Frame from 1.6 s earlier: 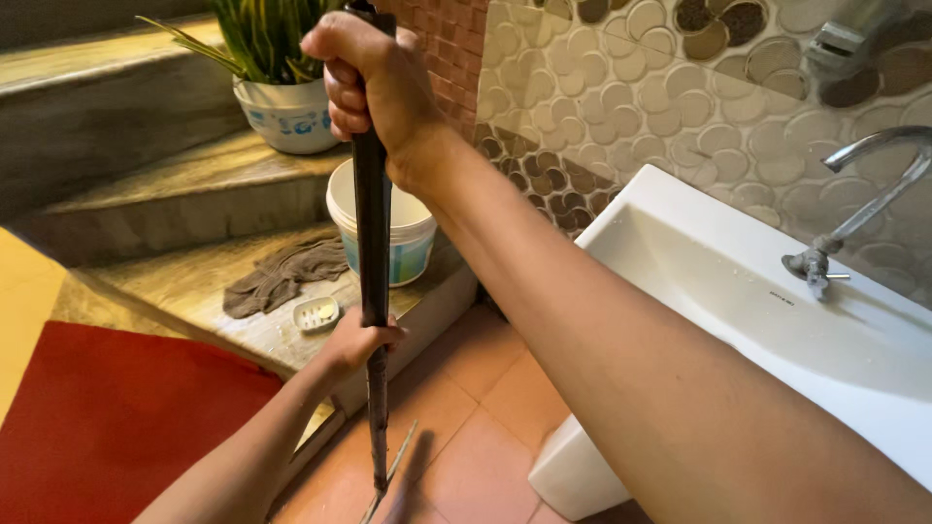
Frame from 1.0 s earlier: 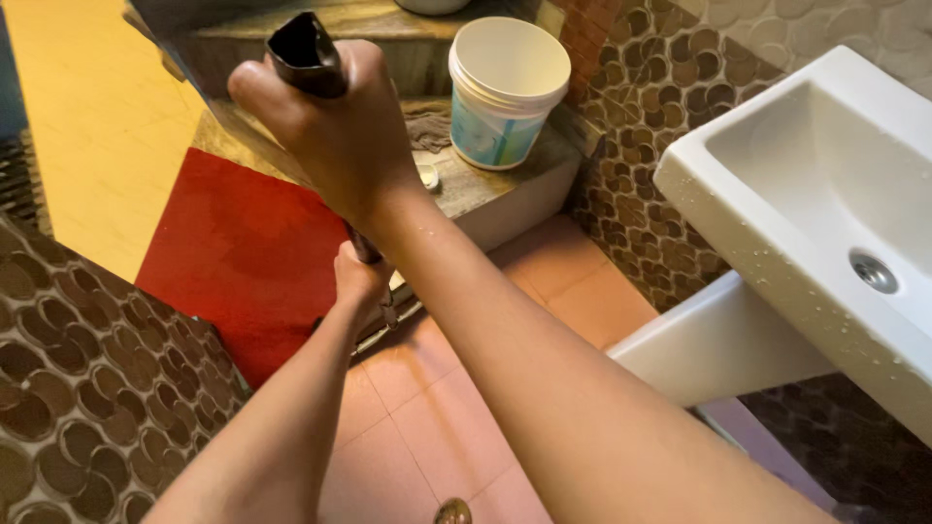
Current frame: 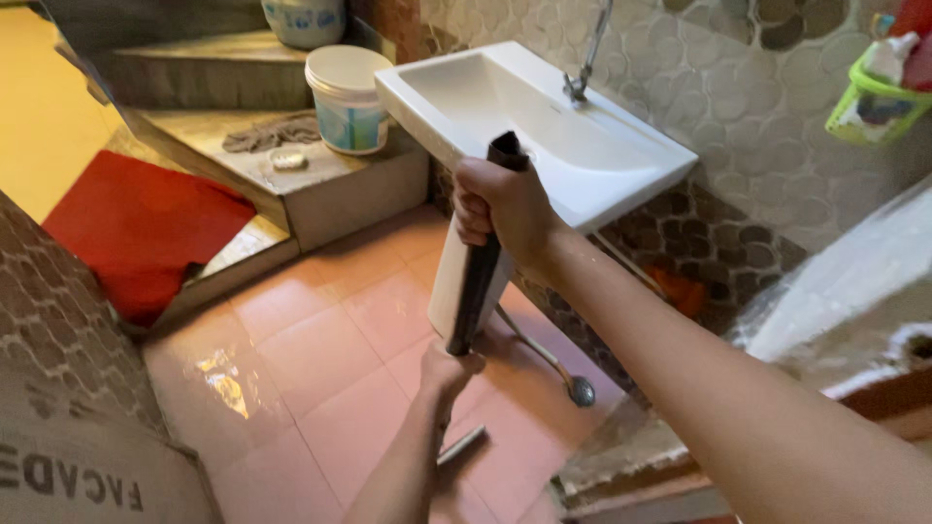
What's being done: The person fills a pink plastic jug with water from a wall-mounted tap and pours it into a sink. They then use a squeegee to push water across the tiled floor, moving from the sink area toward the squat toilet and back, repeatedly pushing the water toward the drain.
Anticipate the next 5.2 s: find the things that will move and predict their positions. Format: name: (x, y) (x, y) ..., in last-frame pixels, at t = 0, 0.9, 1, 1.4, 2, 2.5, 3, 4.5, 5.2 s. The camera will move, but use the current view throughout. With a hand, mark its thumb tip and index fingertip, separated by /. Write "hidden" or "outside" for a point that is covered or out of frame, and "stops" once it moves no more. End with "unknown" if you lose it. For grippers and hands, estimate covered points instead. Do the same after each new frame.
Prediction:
long black-handled floor squeegee: (469, 313) (286, 180) (267, 171) (232, 186) (348, 357) outside outside (492, 263) outside
left hand: (477, 358)/(473, 353) (321, 206)/(303, 207) (294, 197)/(278, 196) (282, 199)/(264, 213) (374, 360)/(360, 369) outside outside (498, 296)/(484, 301) outside
right hand: (454, 174)/(485, 197) (242, 123)/(255, 142) (216, 138)/(231, 155) (168, 113)/(187, 140) (314, 312)/(354, 339) outside outside (495, 171)/(519, 195) outside

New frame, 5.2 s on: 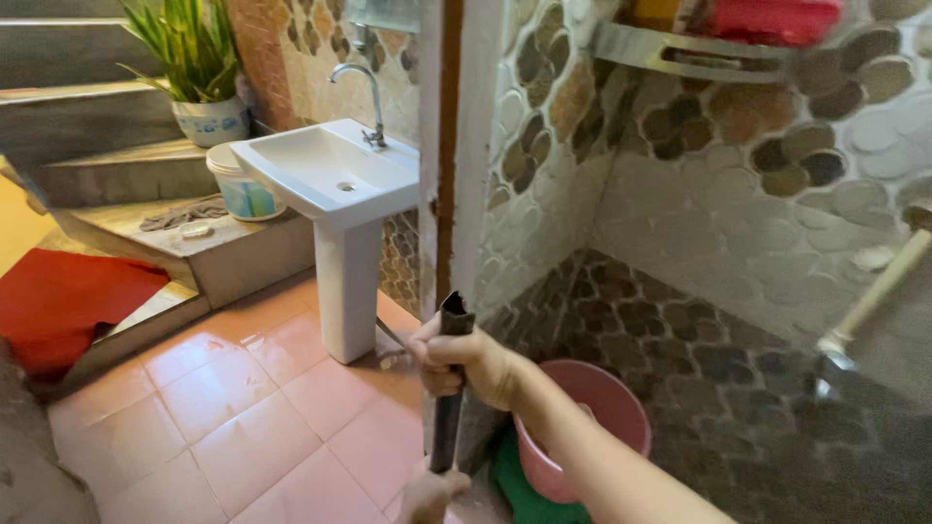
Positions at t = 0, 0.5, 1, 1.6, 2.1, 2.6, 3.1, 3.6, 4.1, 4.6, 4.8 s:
long black-handled floor squeegee: (444, 429) outside outside (307, 372) (239, 214) (247, 253) (294, 220) (375, 200) (386, 206) (387, 211) (394, 208)
left hand: (463, 480)/(455, 478) outside outside (303, 158)/(310, 199) (241, 32)/(245, 87) (262, 146)/(253, 160) (329, 134)/(319, 141) (388, 150)/(375, 155) (385, 171)/(379, 180) (403, 153)/(393, 164) (396, 165)/(388, 176)
right hand: (426, 360)/(451, 367) (674, 420)/(698, 431) (411, 458)/(431, 443) (286, 281)/(296, 302) (242, 193)/(252, 210) (247, 236)/(261, 230) (315, 212)/(314, 227) (383, 204)/(383, 222) (405, 215)/(408, 217) (393, 213)/(398, 224) (392, 223)/(401, 226)

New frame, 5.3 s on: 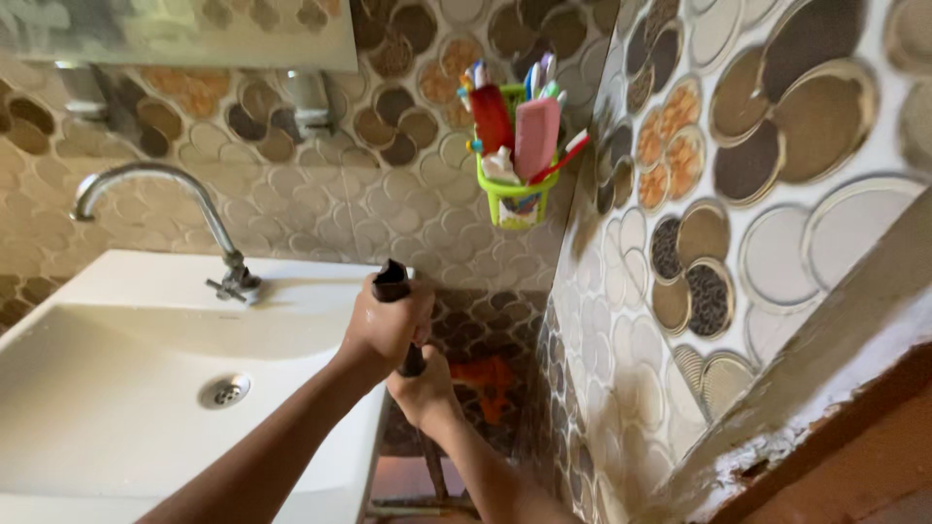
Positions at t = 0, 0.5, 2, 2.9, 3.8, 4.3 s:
long black-handled floor squeegee: (415, 371) (384, 406) (381, 450) (452, 470) (478, 431) (469, 432)
left hand: (427, 283)/(413, 303) (394, 331)/(373, 365) (406, 360)/(394, 383) (488, 492)/(481, 484) (531, 374)/(508, 387) (512, 439)/(496, 445)
right hand: (383, 357)/(398, 375) (358, 394)/(375, 414) (354, 470)/(371, 486) (423, 452)/(433, 452) (436, 408)/(446, 378) (431, 434)/(442, 414)

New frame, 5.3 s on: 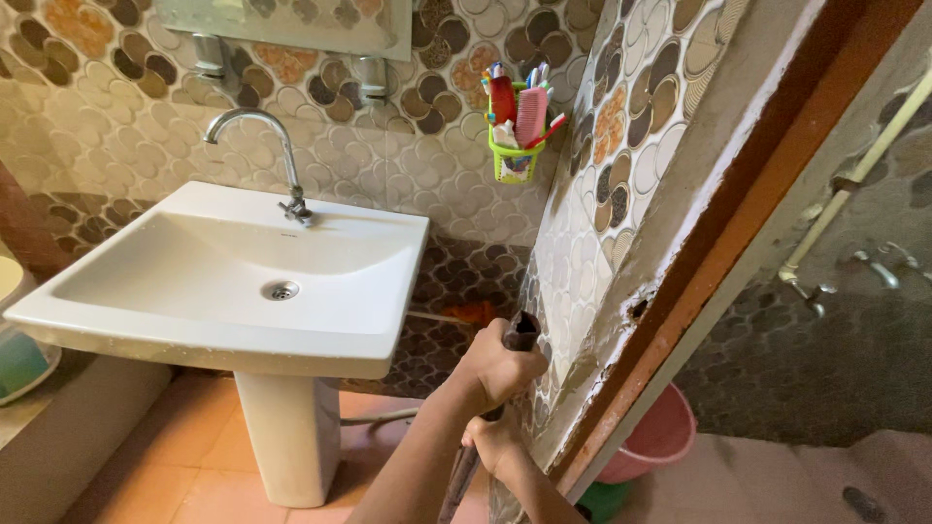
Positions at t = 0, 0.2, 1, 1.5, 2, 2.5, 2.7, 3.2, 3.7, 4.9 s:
long black-handled floor squeegee: (484, 425) (491, 422) (426, 394) (355, 393) (329, 427) (486, 472) (567, 505) outside outside outside
left hand: (542, 363)/(526, 370) (543, 359)/(530, 365) (438, 423)/(427, 424) (377, 420)/(368, 422) (349, 444)/(346, 445) (460, 488)/(456, 492) outside outside outside outside
right hand: (474, 423)/(472, 424) (469, 418)/(472, 412) (389, 274)/(402, 293) (341, 294)/(357, 307) (288, 353)/(317, 375) (508, 394)/(538, 407) (634, 450)/(665, 452) (737, 523)/(767, 520) outside outside

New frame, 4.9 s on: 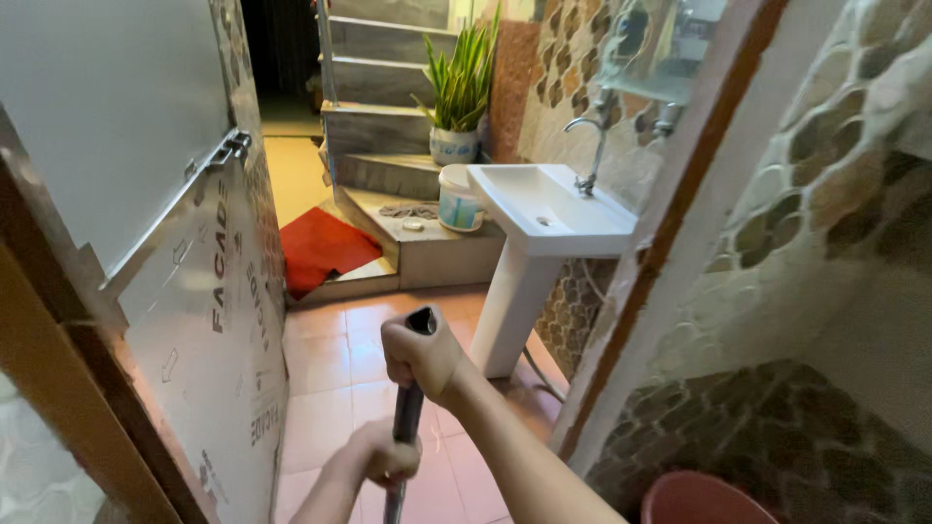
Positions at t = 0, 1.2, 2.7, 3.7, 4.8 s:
long black-handled floor squeegee: (405, 425) outside outside outside (387, 447)
left hand: (407, 462)/(410, 462) outside outside outside (373, 393)/(375, 416)
right hand: (388, 343)/(416, 359) (645, 389)/(675, 422) outside outside (392, 454)/(383, 437)

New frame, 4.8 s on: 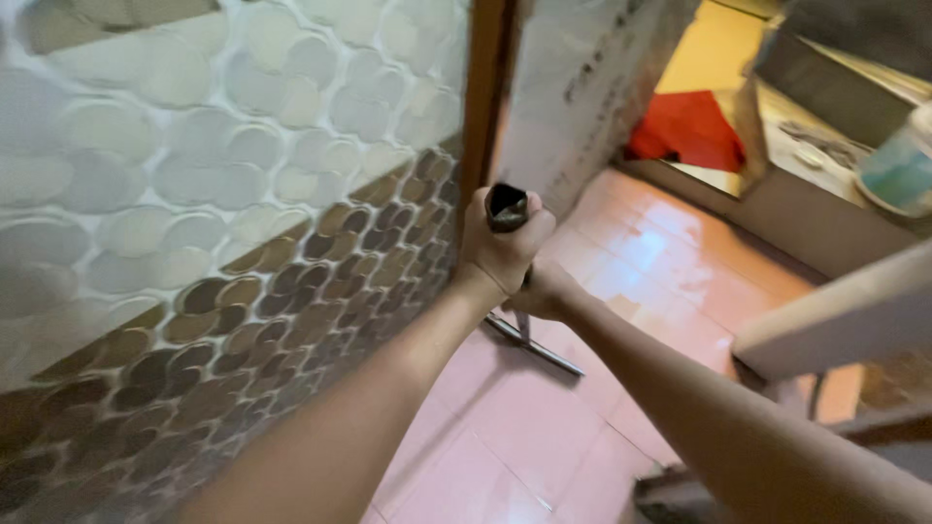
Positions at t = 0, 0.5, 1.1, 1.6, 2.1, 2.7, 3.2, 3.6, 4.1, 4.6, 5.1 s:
long black-handled floor squeegee: (518, 284) outside hidden hidden hidden hidden outside outside hidden hidden hidden
left hand: (550, 217)/(536, 239) outside unknown
right hand: (515, 299)/(518, 282) outside unknown

